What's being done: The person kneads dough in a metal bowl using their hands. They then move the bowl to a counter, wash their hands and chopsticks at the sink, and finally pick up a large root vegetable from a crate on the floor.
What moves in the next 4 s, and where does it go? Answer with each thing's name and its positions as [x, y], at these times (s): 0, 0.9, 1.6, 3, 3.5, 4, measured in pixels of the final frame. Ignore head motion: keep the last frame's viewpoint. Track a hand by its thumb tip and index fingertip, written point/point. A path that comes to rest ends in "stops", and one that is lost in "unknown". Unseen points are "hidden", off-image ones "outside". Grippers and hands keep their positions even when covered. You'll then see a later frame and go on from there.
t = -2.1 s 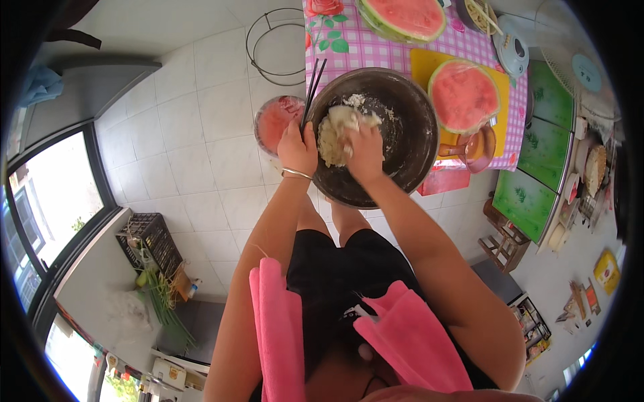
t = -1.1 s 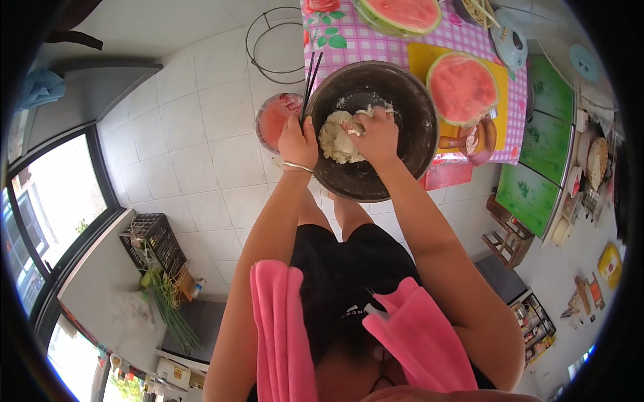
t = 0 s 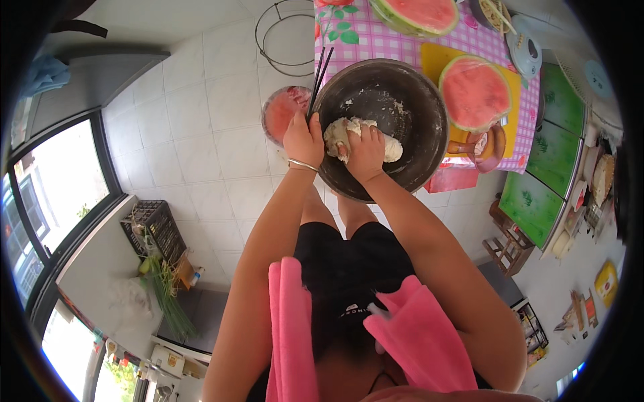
white dough: [362, 140] [366, 143] [362, 118] stops
right hand: [341, 142]/[347, 127] [341, 153]/[345, 137] [357, 121]/[349, 100] [368, 136]/[372, 136] [368, 139]/[367, 124] [365, 131]/[363, 109]

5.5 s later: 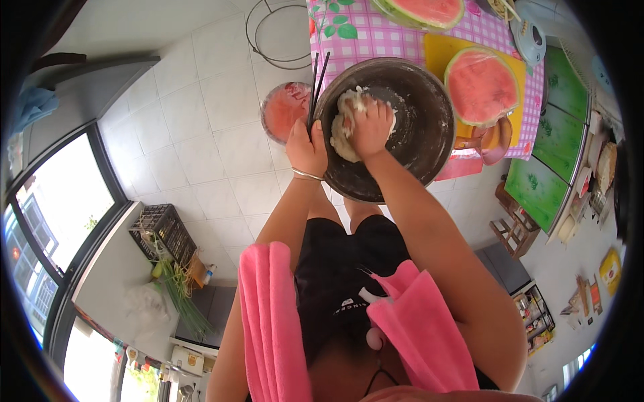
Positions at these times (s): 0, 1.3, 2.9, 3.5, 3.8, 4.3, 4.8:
white dough: [356, 124] [361, 117] [384, 126] [383, 133] [384, 136] [383, 137] [379, 139]
right hand: [349, 121]/[350, 102] [341, 97]/[346, 85] [391, 134]/[387, 136] [374, 140]/[384, 112] [392, 157]/[392, 146] [396, 138]/[399, 122] [396, 151]/[386, 112]

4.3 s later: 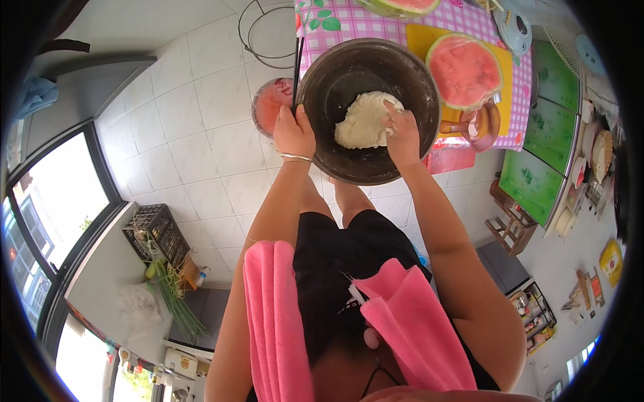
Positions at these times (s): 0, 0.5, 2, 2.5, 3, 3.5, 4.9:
white dough: [367, 121] [365, 124] [364, 102] [363, 107] [360, 132] [356, 101] [374, 110]
right hand: [382, 124]/[384, 108] [383, 138]/[372, 99] [377, 101]/[385, 76] [347, 75]/[356, 68] [339, 143]/[337, 126] [340, 91]/[335, 75] [365, 104]/[368, 84]

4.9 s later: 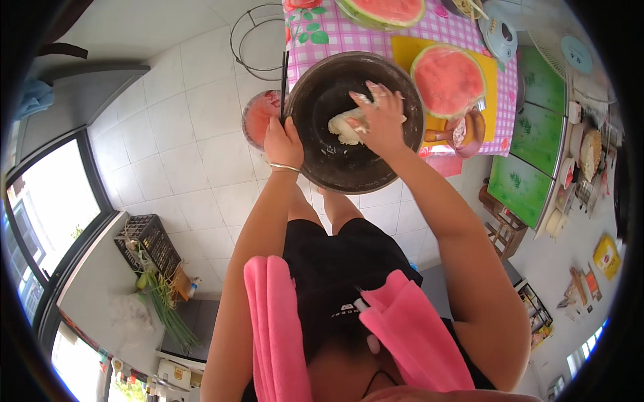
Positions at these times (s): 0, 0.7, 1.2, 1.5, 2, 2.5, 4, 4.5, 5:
white dough: [360, 123] [353, 118] [357, 134] [356, 118] [351, 127] [355, 121] [360, 128] [359, 147] [341, 135]
right hand: [352, 116]/[355, 97] [342, 113]/[351, 105] [343, 122]/[345, 118] [334, 88]/[344, 89] [349, 129]/[354, 110] [335, 139]/[339, 104] [342, 107]/[345, 97] [355, 141]/[358, 119] [310, 117]/[319, 112]

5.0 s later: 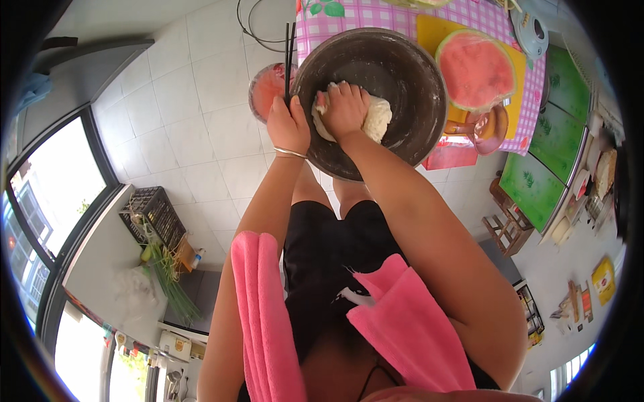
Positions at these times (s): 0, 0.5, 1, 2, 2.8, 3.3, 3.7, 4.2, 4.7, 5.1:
white dough: [354, 116] [387, 126] [366, 102] [400, 86] [332, 103] [369, 106] [364, 92] [368, 104] [366, 116] [362, 99]
right hand: [321, 94]/[331, 89] [381, 123]/[394, 98] [342, 75]/[358, 71] [398, 97]/[388, 82] [335, 117]/[344, 87] [350, 108]/[360, 79] [352, 55]/[366, 53] [338, 67]/[353, 65] [342, 112]/[345, 93] [328, 76]/[339, 68]

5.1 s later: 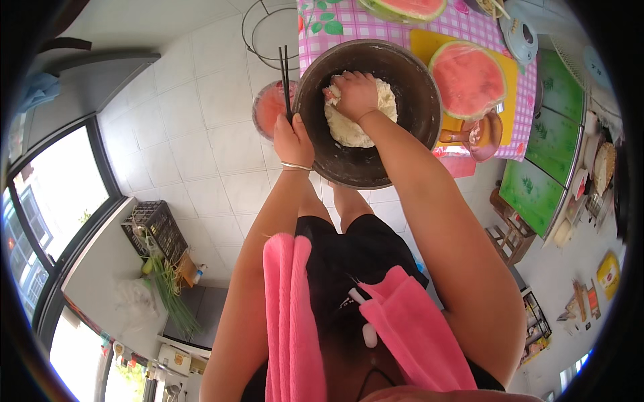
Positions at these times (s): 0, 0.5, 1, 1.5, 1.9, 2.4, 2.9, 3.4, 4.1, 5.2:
white dough: [359, 113] [362, 123] [358, 110] [366, 121] [363, 119] [379, 124] [355, 114] [350, 118] [350, 121] [355, 119]
right hand: [327, 92]/[336, 84] [342, 128]/[338, 108] [335, 110]/[342, 96] [345, 92]/[353, 92] [343, 106]/[338, 86] [386, 134]/[387, 114] [361, 72]/[371, 71] [334, 110]/[340, 101] [339, 107]/[350, 89] [316, 112]/[322, 102]

